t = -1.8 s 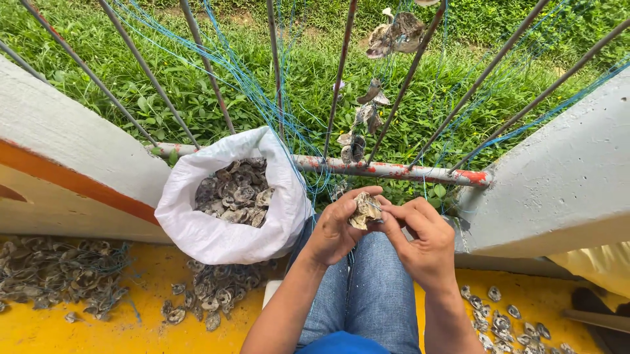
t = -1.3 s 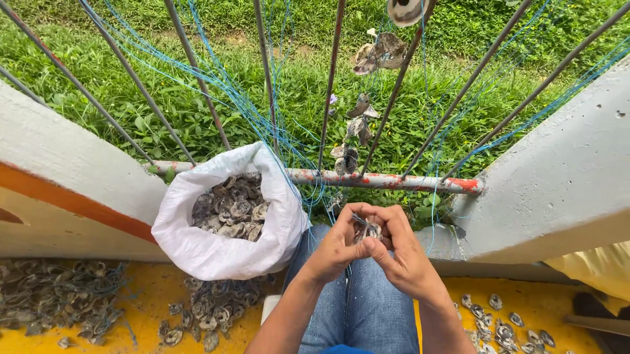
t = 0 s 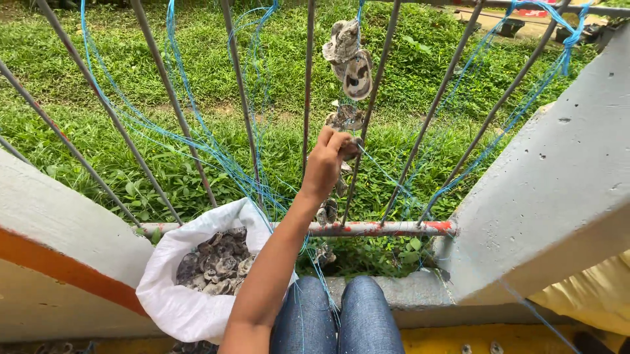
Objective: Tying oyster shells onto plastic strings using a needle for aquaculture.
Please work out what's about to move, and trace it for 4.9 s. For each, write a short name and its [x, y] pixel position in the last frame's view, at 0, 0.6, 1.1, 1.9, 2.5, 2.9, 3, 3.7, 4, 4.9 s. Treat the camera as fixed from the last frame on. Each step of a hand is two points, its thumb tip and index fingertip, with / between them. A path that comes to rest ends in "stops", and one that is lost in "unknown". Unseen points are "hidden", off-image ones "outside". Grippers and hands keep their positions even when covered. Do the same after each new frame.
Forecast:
cream and brown oyster shell: [349, 148] [347, 139] [339, 135] [346, 143] [343, 147] [340, 142] [338, 140] [348, 133] [347, 133] [356, 139]
thin blue plastic string: [433, 218] [412, 183] [375, 144] [355, 125] [348, 99] [352, 101] [351, 104] [364, 113] [380, 151] [363, 218]
left hand: [345, 148]/[348, 138] [350, 138]/[344, 129] [344, 135]/[339, 131] [349, 130]/[348, 137] [347, 128]/[346, 135] [343, 124]/[341, 132] [338, 120]/[337, 127] [350, 121]/[347, 125] [350, 121]/[348, 122] [360, 132]/[359, 125]

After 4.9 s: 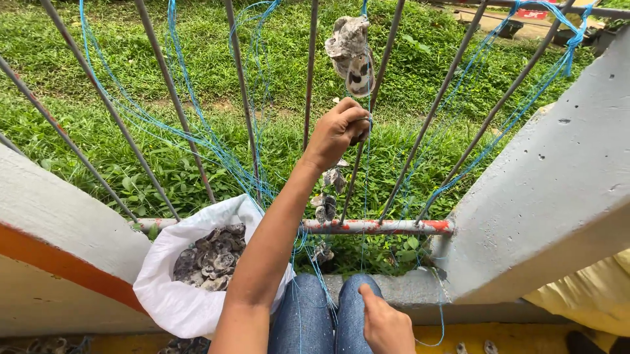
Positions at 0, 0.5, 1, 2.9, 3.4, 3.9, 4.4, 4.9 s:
cream and brown oyster shell: [361, 132] hidden hidden [341, 130] stops
thin blue plastic string: [365, 211] [357, 211] [358, 214] hidden [400, 262] [392, 265] [381, 266] [371, 270]
left hand: [366, 124]/[365, 117] [370, 123]/[373, 123] [367, 121]/[365, 120] [279, 254]/[275, 240] [198, 262]/[200, 256] [194, 242]/[190, 236] [194, 247]/[191, 243] [258, 236]/[261, 229]

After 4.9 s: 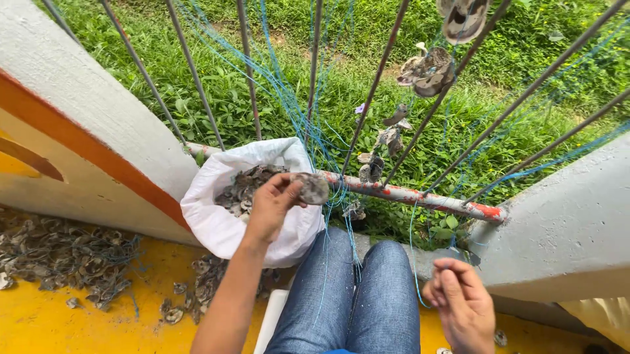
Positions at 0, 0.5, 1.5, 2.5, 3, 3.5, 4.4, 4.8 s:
round grey oyster shell: [311, 189] [369, 211] [380, 222] [377, 248] [385, 266] [378, 198] [391, 180] [391, 178]
thin blue plastic string: [412, 241] [440, 216] [420, 213] [405, 217] [384, 219] [427, 257] [433, 258] [435, 258]
left hand: [298, 184]/[301, 177] [350, 209]/[363, 200] [363, 212]/[386, 201] [390, 253]/[390, 242] [392, 271]/[387, 264] [381, 207]/[381, 191] [387, 177]/[400, 165] [388, 176]/[399, 164]
right hand: [453, 274]/[443, 263] [394, 234]/[396, 226] [401, 233]/[408, 222] [386, 257]/[388, 243] [413, 287]/[409, 278] [511, 327]/[508, 318] outside outside

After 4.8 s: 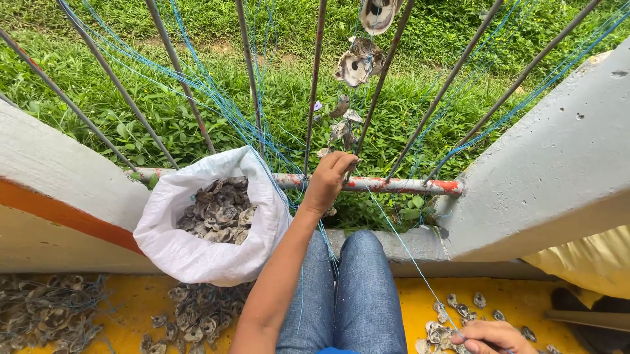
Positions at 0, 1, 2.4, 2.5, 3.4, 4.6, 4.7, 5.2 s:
round grey oyster shell: [348, 171] hidden [337, 180] [339, 180] [345, 176] [354, 187] [354, 187] [317, 158]
thin blue plastic string: [402, 242] [408, 247] [367, 154] [374, 157] [342, 225] [342, 240] [342, 241] [349, 214]
left hand: [346, 169]/[353, 156] [347, 172]/[358, 159] [349, 163]/[348, 160] [349, 162]/[348, 162] [351, 174]/[356, 163] [354, 178]/[358, 173] [353, 178]/[357, 172] [347, 238]/[348, 237]
right hand: [467, 343]/[460, 337] [468, 353]/[462, 342] [376, 174]/[378, 153] [385, 187]/[391, 160] [347, 298]/[334, 276] [350, 300]/[345, 284] [350, 301]/[345, 285] [340, 297]/[339, 284]

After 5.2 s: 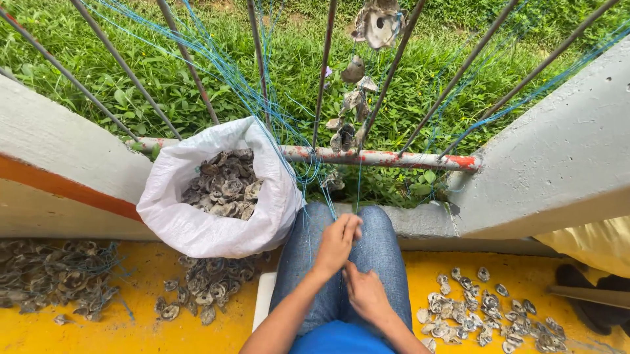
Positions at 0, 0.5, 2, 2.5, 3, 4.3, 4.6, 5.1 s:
small grey-white oyster shell: hidden hidden [263, 177] [300, 192] [338, 250] [339, 249] [352, 247] [363, 252]
thin blue plastic string: [358, 192] [349, 256] [391, 206] [394, 204] [393, 225] [374, 204] [356, 205] [336, 202]
left hand: [356, 216]/[357, 215] [323, 204]/[328, 208] [263, 189]/[256, 173] [296, 201]/[289, 186] [341, 229]/[347, 225] [338, 219]/[345, 240] [334, 222]/[351, 236] [353, 238]/[355, 234]
right hand: [346, 274]/[345, 261] [392, 293]/[377, 291] [384, 269]/[381, 265] [387, 261]/[384, 255] [379, 230]/[378, 223] [351, 246]/[351, 236] [360, 249]/[359, 241] [373, 257]/[371, 231]

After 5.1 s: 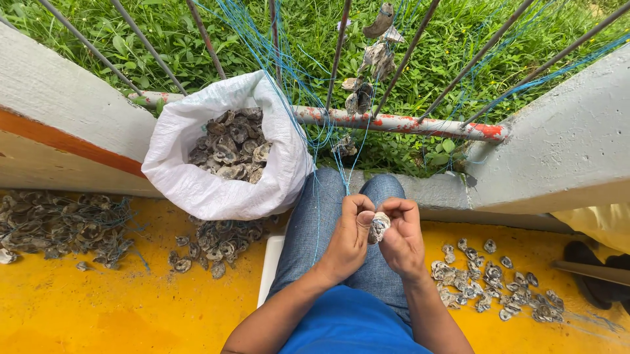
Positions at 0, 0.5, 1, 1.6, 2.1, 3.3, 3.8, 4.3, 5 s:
small grey-white oyster shell: [379, 227] [372, 219] [366, 179] [360, 183] [357, 182] [361, 183] [364, 186] [359, 182] [365, 183]
thin blue plastic string: [352, 172] [363, 169] [388, 206] [381, 201] [382, 191] [376, 171] [372, 185] [360, 197] [365, 193]
left hand: [369, 212]/[371, 207] [367, 220]/[370, 207] [365, 192]/[378, 178] [366, 185]/[371, 176] [362, 177]/[364, 172] [369, 184]/[367, 179] [366, 185]/[366, 177] [357, 175]/[363, 172] [365, 174]/[365, 165]
right hand: [389, 233]/[389, 205] [408, 234]/[409, 228] [420, 238]/[422, 225] [398, 230]/[389, 225] [401, 225]/[396, 218] [376, 178]/[380, 170] [381, 207]/[372, 191] [363, 221]/[357, 206] [362, 225]/[355, 215]

